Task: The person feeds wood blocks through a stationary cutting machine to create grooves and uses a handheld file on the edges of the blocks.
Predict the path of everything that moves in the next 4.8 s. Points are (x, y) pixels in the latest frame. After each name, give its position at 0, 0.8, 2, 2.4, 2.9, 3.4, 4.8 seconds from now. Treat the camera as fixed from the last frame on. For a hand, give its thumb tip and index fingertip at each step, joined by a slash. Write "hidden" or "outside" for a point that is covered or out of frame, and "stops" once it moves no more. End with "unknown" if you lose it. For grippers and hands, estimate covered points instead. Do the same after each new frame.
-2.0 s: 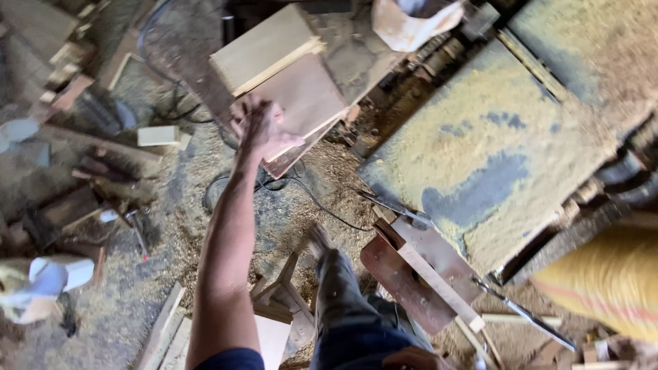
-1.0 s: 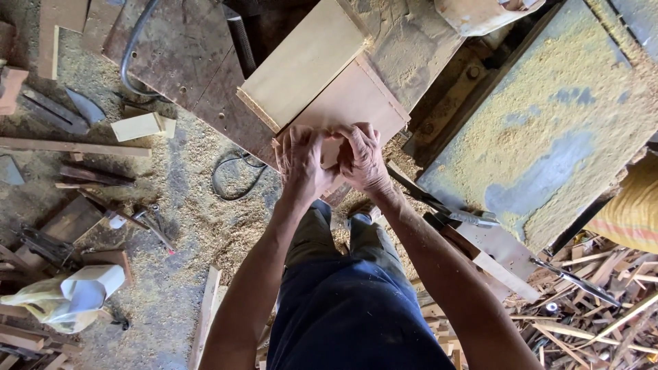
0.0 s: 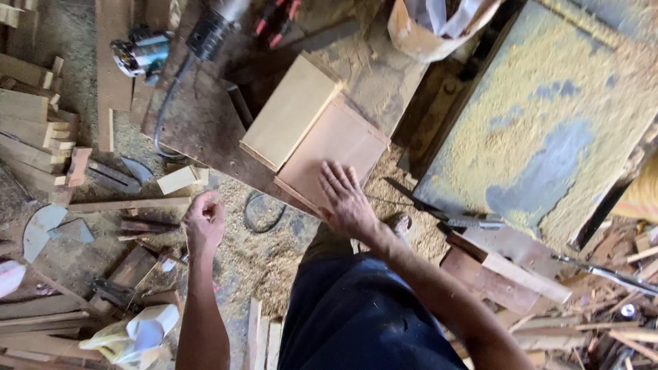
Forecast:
flat steel file-like blade with dark handle: (293, 51) (251, 66) (276, 203) (280, 200) (294, 189) (292, 193) hidden
left hand: (219, 204)/(214, 191) (216, 95)/(224, 67) (281, 216)/(302, 191) (304, 199)/(314, 181) (316, 191)/(328, 167) (311, 197)/(325, 176) (287, 83)/(294, 84)
right hand: (315, 222)/(308, 197) (344, 202)/(332, 189) (327, 210)/(327, 188) (327, 208)/(329, 187) (328, 207)/(328, 189) (330, 208)/(332, 193) unknown

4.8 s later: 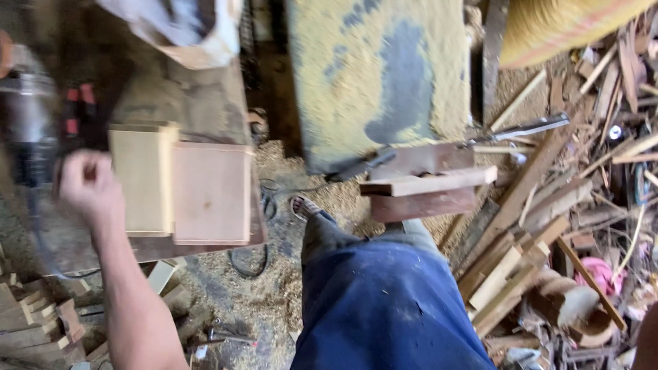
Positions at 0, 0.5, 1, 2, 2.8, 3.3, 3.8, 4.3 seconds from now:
pale rectangular wooden board: hidden (382, 313) (382, 313) (476, 304) (487, 236) (455, 204) (442, 198) (440, 201)
left hand: (97, 165)/(100, 163) (319, 311)/(325, 311) (442, 298)/(422, 291) (470, 356)/(442, 345) (544, 293)/(525, 292) (497, 252)/(475, 258) (505, 242)/(491, 252) (487, 237)/(472, 249)

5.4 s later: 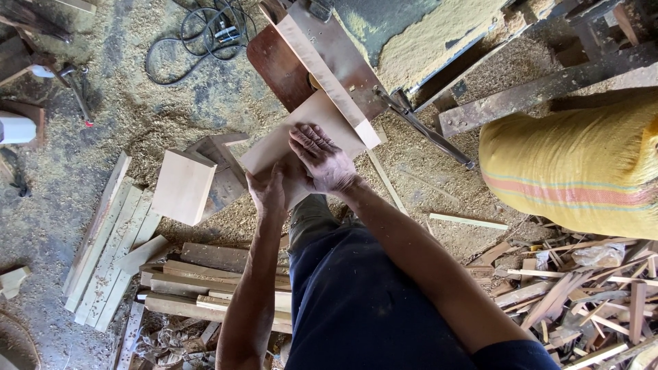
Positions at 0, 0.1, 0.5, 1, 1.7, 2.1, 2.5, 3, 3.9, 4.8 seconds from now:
pale rectangular wooden board: (302, 147) (300, 146) (299, 144) (297, 140) (294, 137) (293, 133) (290, 130) (288, 126) (285, 120) (281, 115)
left hand: (284, 161)/(262, 163) (281, 161)/(261, 164) (281, 156)/(261, 159) (279, 150)/(260, 155) (278, 145)/(260, 151) (275, 142)/(257, 147) (272, 142)/(254, 146) (270, 137)/(252, 143) (268, 130)/(251, 137) (263, 128)/(246, 134)
right hand: (303, 168)/(290, 141) (302, 167)/(289, 141) (301, 165)/(287, 138) (299, 163)/(284, 134) (296, 159)/(280, 129) (293, 155)/(279, 127) (289, 150)/(276, 124) (287, 146)/(274, 121) (284, 140)/(271, 115) (282, 136)/(268, 110)

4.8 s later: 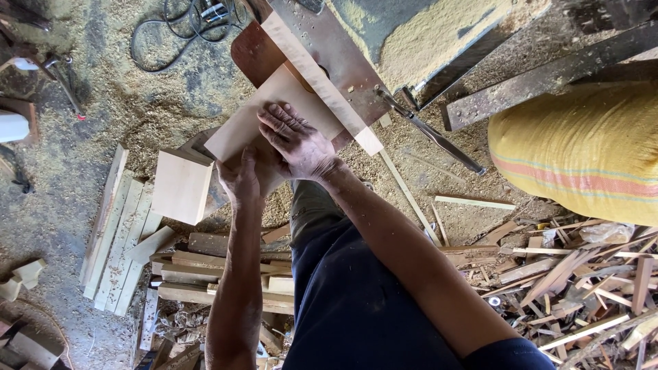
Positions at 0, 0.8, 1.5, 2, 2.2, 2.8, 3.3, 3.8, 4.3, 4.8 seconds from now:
pale rectangular wooden board: (273, 127) (268, 122) (263, 117) (261, 114) (259, 113) (256, 109) (253, 106) (252, 103) (250, 100) (248, 98)
left hand: (254, 143)/(236, 148) (250, 136)/(232, 140) (247, 133)/(229, 135) (244, 127)/(226, 130) (243, 127)/(224, 129) (238, 126)/(219, 126) (235, 121)/(217, 123) (234, 119)/(216, 121) (231, 117)/(215, 120) (229, 116)/(213, 119)
right hand: (275, 151)/(258, 126) (271, 147)/(253, 121) (266, 141)/(248, 116) (263, 137)/(246, 113) (262, 136)/(245, 112) (258, 132)/(241, 107) (254, 129)/(238, 104) (253, 126)/(236, 102) (249, 123)/(233, 99) (249, 119)/(231, 95)

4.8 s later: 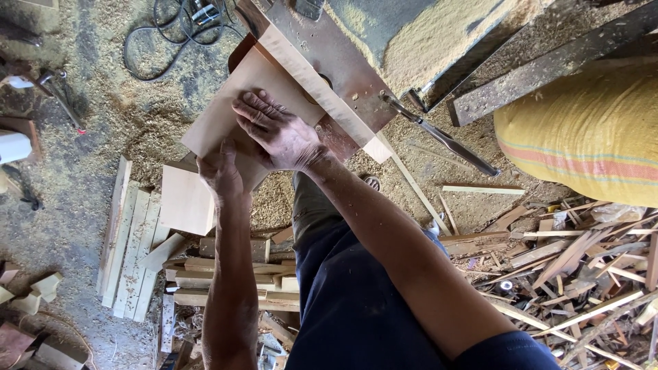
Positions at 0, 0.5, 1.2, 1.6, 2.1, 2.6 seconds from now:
pale rectangular wooden board: (252, 117) (250, 116) (247, 112) (244, 108) (235, 100) (167, 133)
left hand: (234, 137)/(217, 141) (232, 129)/(217, 137) (225, 128)/(211, 133) (225, 125)/(207, 127) (218, 115)/(199, 113) (147, 166)/(166, 166)
right hand: (254, 140)/(235, 117) (253, 139)/(233, 115) (250, 135)/(230, 110) (247, 134)/(227, 107) (238, 126)/(219, 98) (208, 206)/(201, 199)

